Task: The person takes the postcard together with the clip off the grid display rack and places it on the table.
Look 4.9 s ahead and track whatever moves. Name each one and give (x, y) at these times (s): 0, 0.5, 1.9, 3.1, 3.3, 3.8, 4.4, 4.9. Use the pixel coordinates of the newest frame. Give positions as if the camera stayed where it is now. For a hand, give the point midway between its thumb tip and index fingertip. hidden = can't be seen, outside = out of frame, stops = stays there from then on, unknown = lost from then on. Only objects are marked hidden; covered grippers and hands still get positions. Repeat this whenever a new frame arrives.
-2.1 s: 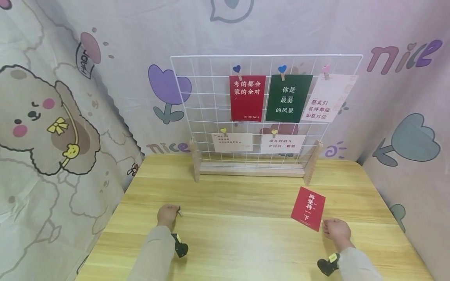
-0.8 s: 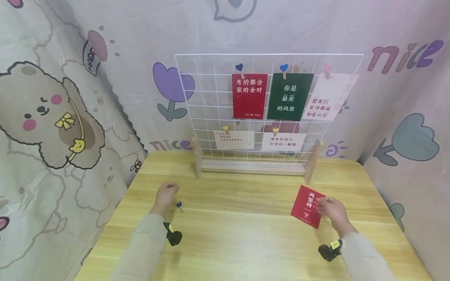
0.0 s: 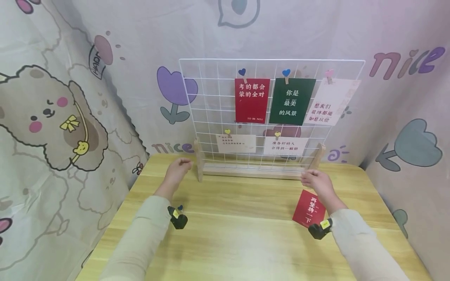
left hand: (186, 162) (192, 145) (207, 108) (219, 79) (221, 76) (228, 74) (235, 69) (240, 68)
right hand: (300, 174) (297, 161) (282, 129) (266, 117) (267, 114) (265, 112) stops

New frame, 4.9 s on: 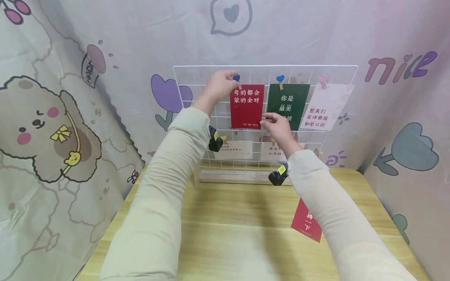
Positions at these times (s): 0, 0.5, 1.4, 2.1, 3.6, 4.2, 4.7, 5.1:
red postcard with two rows of white text: (247, 107) (247, 107) (246, 108) (245, 109) (248, 111) (250, 117) (253, 123) (257, 128)
dark blue heart clip: (238, 81) (238, 81) (238, 82) (237, 82) (237, 79) (232, 81) (230, 94) (228, 102)
left hand: (233, 74) (234, 74) (234, 75) (233, 75) (231, 71) (226, 75) (223, 89) (221, 97)
right hand: (258, 118) (258, 118) (255, 120) (254, 121) (257, 124) (260, 129) (262, 135) (265, 141)

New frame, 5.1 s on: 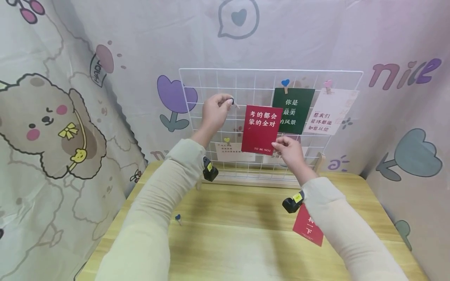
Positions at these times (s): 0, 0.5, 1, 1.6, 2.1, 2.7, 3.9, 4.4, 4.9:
red postcard with two rows of white text: (261, 130) (264, 141) (267, 149) (271, 159) (274, 165) (274, 174) (279, 189) (280, 193) (279, 198)
dark blue heart clip: (234, 104) (230, 117) (225, 130) (219, 141) (213, 151) (204, 163) (193, 188) (188, 199) (180, 207)
left hand: (227, 99) (223, 114) (219, 127) (211, 138) (207, 148) (198, 161) (185, 187) (180, 198) (174, 208)
right hand: (269, 144) (272, 155) (274, 163) (279, 172) (282, 179) (282, 186) (286, 201) (288, 207) (287, 211)

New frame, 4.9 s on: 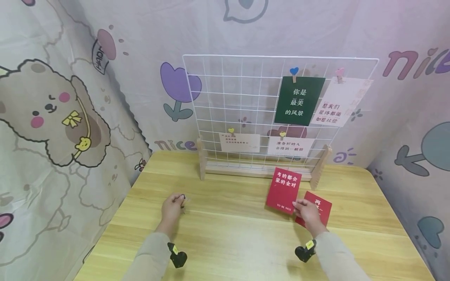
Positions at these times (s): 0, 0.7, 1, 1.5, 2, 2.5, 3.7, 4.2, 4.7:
red postcard with two rows of white text: (283, 190) (282, 195) (282, 196) (280, 201) stops
dark blue heart clip: (184, 197) (174, 209) (173, 212) stops
left hand: (178, 198) (167, 209) (164, 211) (165, 215) (166, 214) (167, 214) (163, 210) (172, 187) (190, 167)
right hand: (291, 204) (291, 207) (291, 208) (290, 212) (290, 213) (289, 212) (291, 210) (295, 201) (299, 181)

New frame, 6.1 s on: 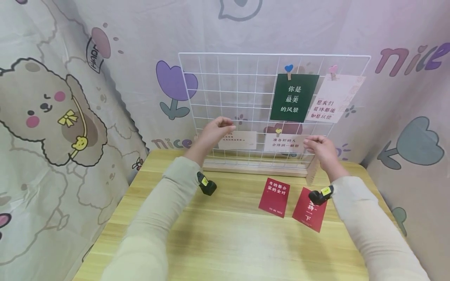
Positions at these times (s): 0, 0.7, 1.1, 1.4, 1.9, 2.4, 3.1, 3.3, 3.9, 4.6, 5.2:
left hand: (230, 125) (250, 106) (261, 98) (267, 92) (278, 76) (285, 67) (285, 61) stops
right hand: (301, 140) (305, 127) (306, 123) (306, 121) (304, 119) (301, 119) stops

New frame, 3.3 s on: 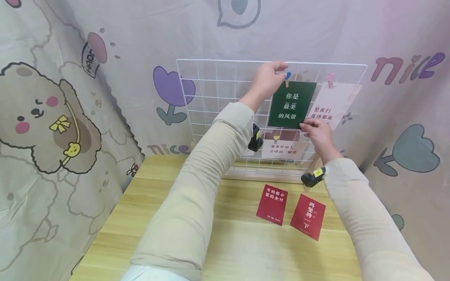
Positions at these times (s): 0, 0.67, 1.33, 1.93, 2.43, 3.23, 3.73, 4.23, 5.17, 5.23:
green postcard: (292, 105) (292, 105) (292, 105) (291, 107) (292, 107) (289, 120) (286, 128) (282, 136) (270, 154) (269, 156)
bright blue heart clip: (288, 79) (288, 78) (286, 80) (286, 78) (285, 76) (273, 90) (267, 106) (256, 123) (238, 150) (236, 152)
left hand: (286, 67) (288, 71) (285, 71) (285, 69) (284, 67) (270, 83) (262, 101) (251, 119) (233, 147) (231, 149)
right hand: (298, 123) (297, 125) (297, 125) (297, 125) (297, 125) (295, 139) (291, 147) (287, 156) (276, 173) (275, 175)

